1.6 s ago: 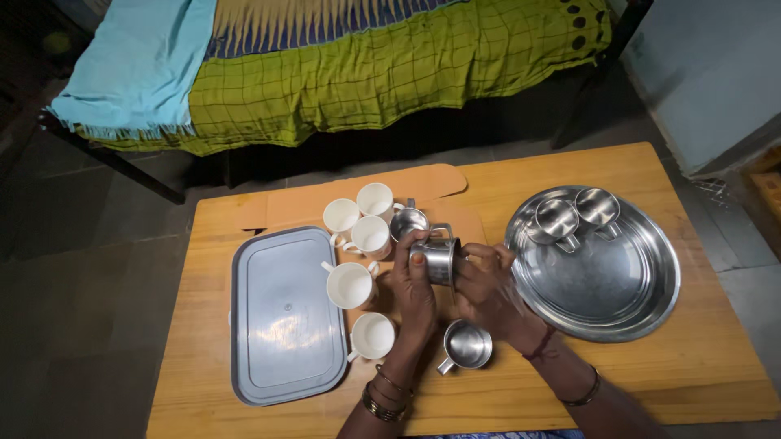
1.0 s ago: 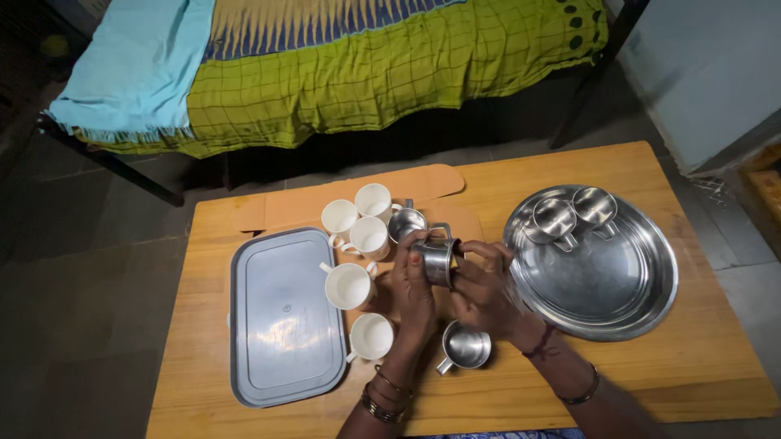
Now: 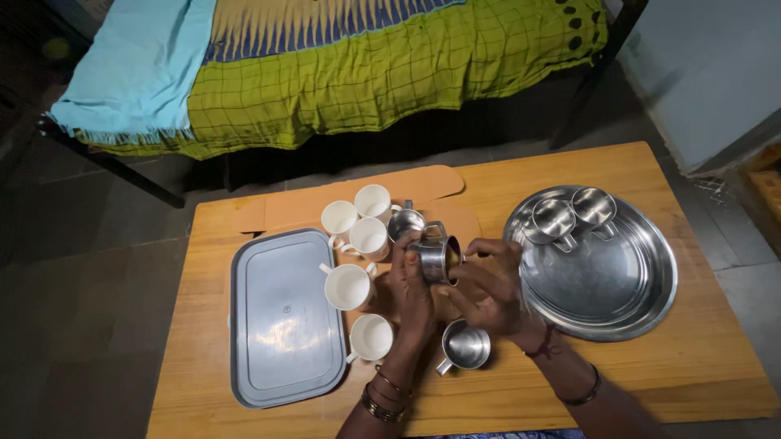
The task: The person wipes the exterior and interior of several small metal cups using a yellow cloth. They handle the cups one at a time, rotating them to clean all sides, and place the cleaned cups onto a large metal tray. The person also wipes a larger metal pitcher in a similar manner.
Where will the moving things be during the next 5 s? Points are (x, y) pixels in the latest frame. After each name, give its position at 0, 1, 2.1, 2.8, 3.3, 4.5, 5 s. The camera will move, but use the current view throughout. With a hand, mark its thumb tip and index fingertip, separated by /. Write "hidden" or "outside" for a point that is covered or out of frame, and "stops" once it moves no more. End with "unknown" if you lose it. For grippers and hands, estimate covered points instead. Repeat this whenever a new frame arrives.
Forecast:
yellow cloth: (453, 257) hidden hidden hidden hidden hidden (449, 281)
right hand: (442, 291)/(453, 274) (443, 296)/(442, 285) (441, 298)/(440, 269) (433, 298)/(432, 278) (438, 315)/(427, 259) (442, 296)/(433, 272) (450, 291)/(437, 281)

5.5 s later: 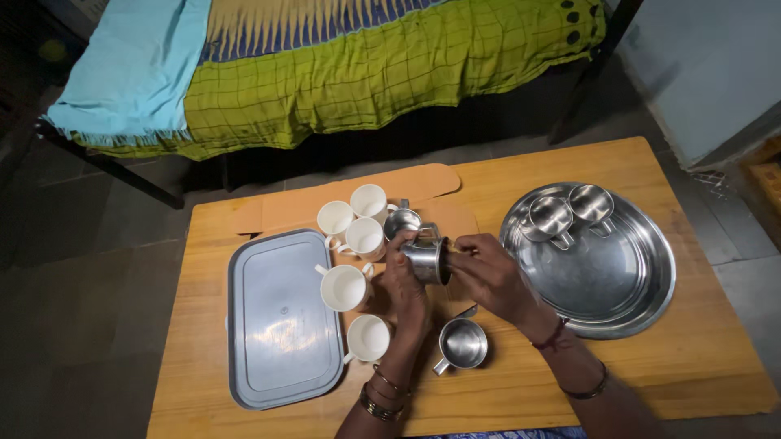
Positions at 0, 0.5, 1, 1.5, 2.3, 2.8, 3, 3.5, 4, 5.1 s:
yellow cloth: (449, 266) (451, 254) (448, 274) (466, 245) (461, 290) (458, 274) (456, 268) (453, 254) hidden hidden
left hand: (398, 257)/(413, 234) (400, 260)/(417, 235) (398, 256)/(410, 233) (416, 264)/(423, 239) (403, 261)/(421, 236) (411, 260)/(423, 237) (415, 262)/(424, 238) (404, 260)/(418, 235) (408, 261)/(420, 236) (401, 259)/(418, 236)
right hand: (452, 270)/(448, 255) (457, 264)/(456, 248) (454, 281)/(450, 270) (468, 248)/(466, 236) (464, 288)/(460, 279) (462, 261)/(458, 250) (465, 276)/(453, 265) (467, 262)/(459, 257) (449, 299)/(441, 283) (443, 302)/(439, 286)

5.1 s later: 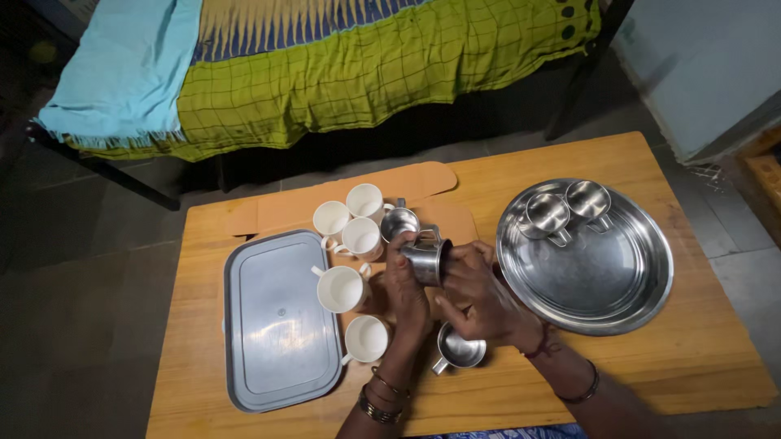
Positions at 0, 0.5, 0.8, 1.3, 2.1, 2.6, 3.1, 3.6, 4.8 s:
yellow cloth: hidden hidden hidden hidden (440, 285) (441, 261) (448, 255) (436, 274) (448, 268)
left hand: (398, 260)/(415, 236) (400, 258)/(417, 235) (403, 260)/(421, 238) (408, 261)/(422, 236) (403, 256)/(412, 236) (376, 255)/(400, 233) (383, 252)/(411, 231) (376, 254)/(395, 234) (370, 254)/(400, 231)
right hand: (441, 302)/(437, 286) (450, 290)/(446, 281) (448, 293)/(445, 281) (461, 282)/(452, 276) (455, 296)/(439, 289) (464, 274)/(450, 276) (465, 261)/(454, 249) (457, 287)/(448, 279) (468, 275)/(458, 273)

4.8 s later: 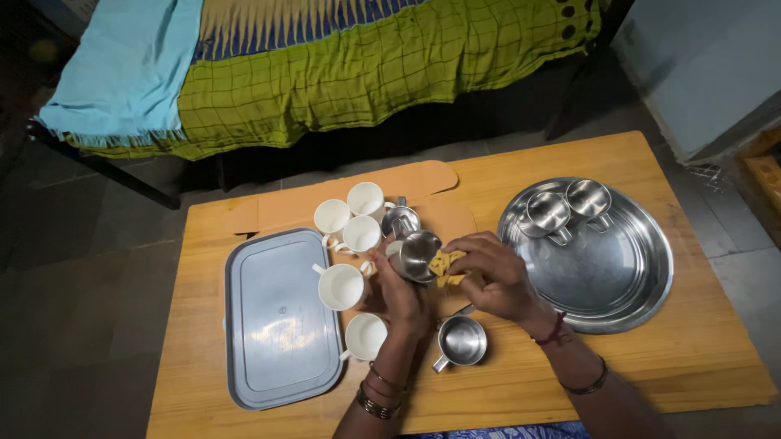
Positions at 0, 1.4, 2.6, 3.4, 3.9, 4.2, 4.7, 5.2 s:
small steel cup: (416, 256) (432, 268) (544, 248) (536, 233) (536, 233) (536, 233) (523, 199) (516, 197)
yellow cloth: (447, 266) (460, 292) (522, 274) (565, 266) (548, 314) (538, 320) (528, 282) (564, 229)
large round steel tray: (585, 255) (585, 255) (585, 255) (585, 255) (585, 255) (581, 251) (568, 219) (561, 215)
small steel cup: (547, 212) (547, 212) (547, 212) (547, 212) (547, 212) (547, 212) (550, 172) (540, 166)
small steel cup: (588, 199) (588, 199) (588, 199) (588, 199) (588, 199) (588, 199) (598, 173) (590, 167)
left hand: (368, 252)/(398, 230) (380, 252)/(429, 241) (508, 300)/(514, 256) (516, 290)/(516, 245) (509, 290)/(508, 247) (509, 288)/(509, 247) stops
right hand: (466, 273)/(456, 271) (478, 294)/(446, 290) (531, 280)/(526, 246) (565, 275)/(563, 246) (557, 323)/(543, 292) (545, 332)/(529, 298) (528, 291)/(520, 264) (568, 233)/(560, 207)

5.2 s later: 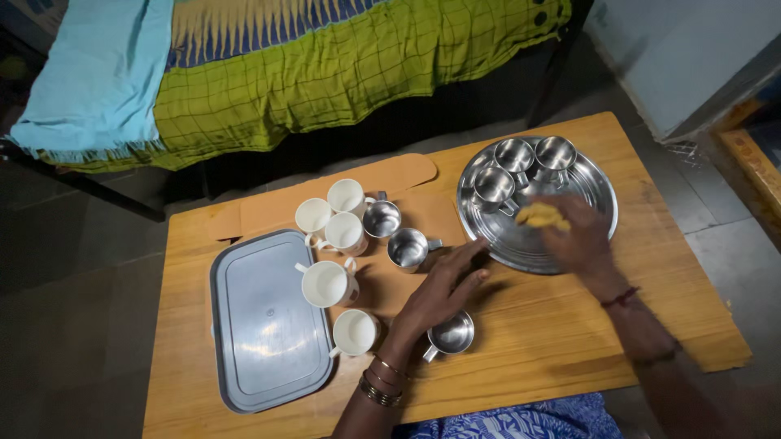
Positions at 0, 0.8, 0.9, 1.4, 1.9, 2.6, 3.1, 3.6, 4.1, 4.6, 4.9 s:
small steel cup: (408, 249) (408, 249) (408, 249) (408, 249) (408, 249) (409, 243) (411, 240) (429, 230) (427, 233) (419, 237) (426, 236)
yellow cloth: (541, 217) (529, 185) (531, 187) (506, 218) (505, 212) (464, 221) (459, 226) (455, 234) (453, 236) (436, 245) (435, 248)
left hand: (487, 276)/(486, 240) (485, 278)/(486, 240) (485, 278)/(484, 239) (484, 278)/(486, 240) (482, 278)/(483, 241) (444, 256)/(427, 243) (428, 257)/(423, 240) (436, 257)/(443, 246) (431, 253)/(430, 244) (426, 257)/(424, 245) (426, 256)/(426, 249)
right hand: (546, 220)/(535, 196) (547, 190)/(528, 174) (548, 190)/(528, 171) (519, 227)/(503, 200) (519, 216)/(497, 189) (457, 224)/(445, 201) (462, 224)/(456, 213) (462, 231)/(454, 216) (467, 231)/(457, 222) (444, 258)/(430, 239) (442, 261)/(437, 251)

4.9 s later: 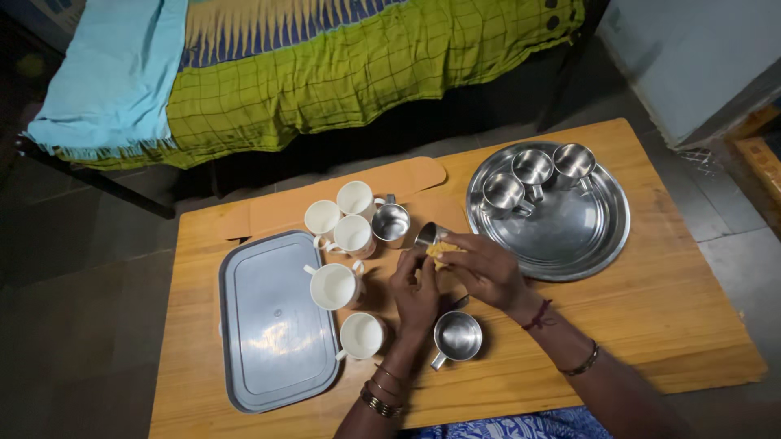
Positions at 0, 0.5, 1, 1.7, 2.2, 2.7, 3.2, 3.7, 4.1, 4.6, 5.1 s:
yellow cloth: (442, 252) (450, 247) (435, 254) (442, 256) (446, 253) (447, 255) (437, 253) (457, 245) (430, 259) (459, 243) (438, 258)
left hand: (432, 260)/(432, 253) (421, 259)/(425, 253) (438, 272)/(442, 263) (432, 269)/(438, 259) (429, 268)/(437, 256) (427, 266)/(435, 253) (418, 262)/(426, 255) (414, 261)/(424, 257) (418, 261)/(425, 259) (429, 266)/(437, 256) (425, 264)/(434, 259)
right hand: (448, 265)/(443, 255) (461, 255)/(458, 243) (442, 279)/(435, 258) (456, 258)/(440, 241) (451, 261)/(445, 235) (452, 258)/(442, 243) (442, 267)/(434, 250) (457, 249)/(445, 230) (440, 272)/(422, 252) (458, 247)/(442, 226) (438, 278)/(427, 249)

